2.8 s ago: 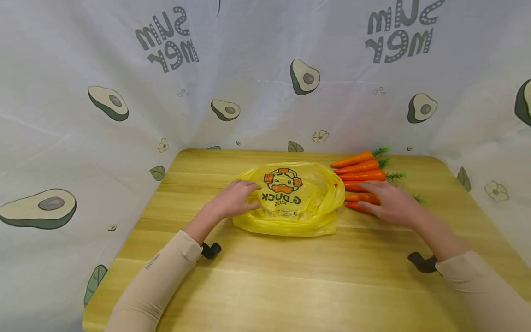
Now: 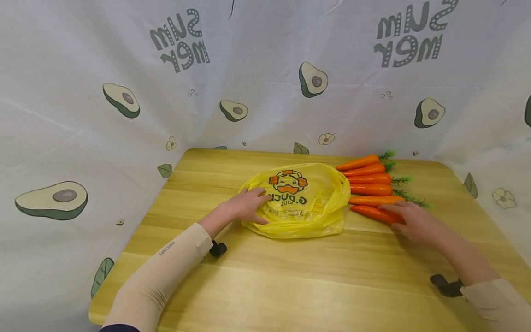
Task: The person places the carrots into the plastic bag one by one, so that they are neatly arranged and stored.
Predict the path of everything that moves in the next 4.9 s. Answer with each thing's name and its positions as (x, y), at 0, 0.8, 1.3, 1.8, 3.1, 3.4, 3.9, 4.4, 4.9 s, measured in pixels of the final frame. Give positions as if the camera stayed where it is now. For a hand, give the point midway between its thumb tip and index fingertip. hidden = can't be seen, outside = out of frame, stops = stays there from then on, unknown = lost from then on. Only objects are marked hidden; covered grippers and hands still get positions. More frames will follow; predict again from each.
red-orange toy carrot: (377, 215) (378, 194) (373, 166) (343, 161) (289, 187) (285, 181) (284, 181) (291, 179) (293, 181)
right hand: (397, 218) (396, 198) (394, 171) (362, 165) (306, 186) (302, 181) (299, 181) (307, 177) (309, 181)

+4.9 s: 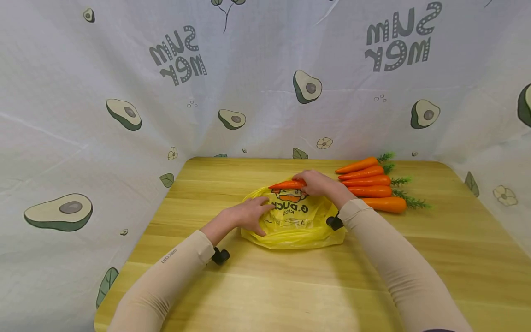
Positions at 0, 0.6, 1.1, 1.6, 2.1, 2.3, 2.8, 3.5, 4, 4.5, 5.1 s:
left hand: (281, 221) (281, 221) (282, 220) (284, 205) (280, 205) (279, 205) (278, 206) (280, 205) (278, 209) stops
right hand: (307, 185) (312, 187) (317, 186) (319, 190) (314, 188) stops

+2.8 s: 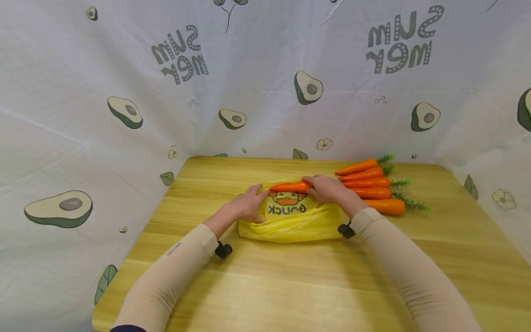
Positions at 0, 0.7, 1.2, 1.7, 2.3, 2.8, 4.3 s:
right hand: (314, 186) (314, 185) (315, 184) (315, 187) (315, 188) (312, 193) (329, 219)

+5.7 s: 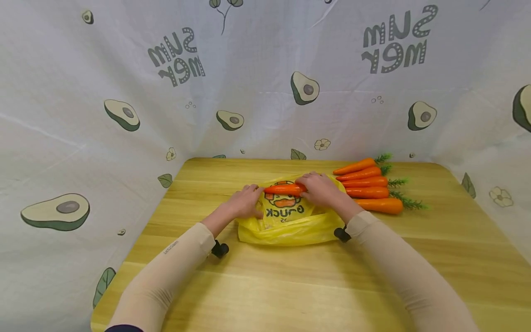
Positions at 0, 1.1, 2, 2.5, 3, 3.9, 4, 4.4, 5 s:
right hand: (308, 190) (312, 192) (311, 188) (311, 189) (310, 188) (336, 182) (340, 183) (359, 190) (382, 204)

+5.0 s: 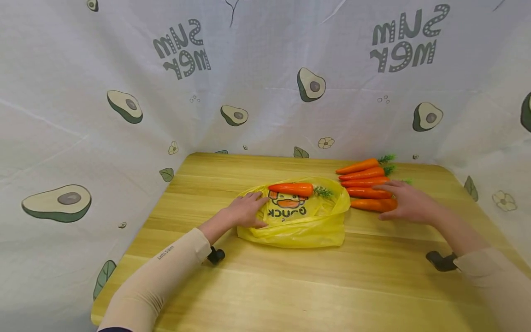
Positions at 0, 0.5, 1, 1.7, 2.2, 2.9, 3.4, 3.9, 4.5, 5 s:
light orange toy carrot: (375, 205) (377, 205) (375, 206) (375, 199) (373, 187) (362, 174) (340, 175) (322, 176) (304, 180) (292, 187)
right hand: (386, 204) (393, 211) (398, 209) (396, 203) (401, 192) (385, 179) (358, 181) (341, 180) (323, 182) (310, 186)

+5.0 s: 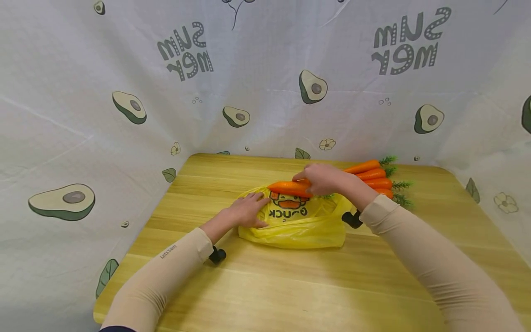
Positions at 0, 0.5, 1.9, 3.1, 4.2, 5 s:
red-orange toy carrot: (382, 194) (382, 194) (382, 194) hidden (365, 194) (367, 196)
right hand: (311, 187) (309, 194) (310, 199) (340, 181) (376, 189) (385, 197)

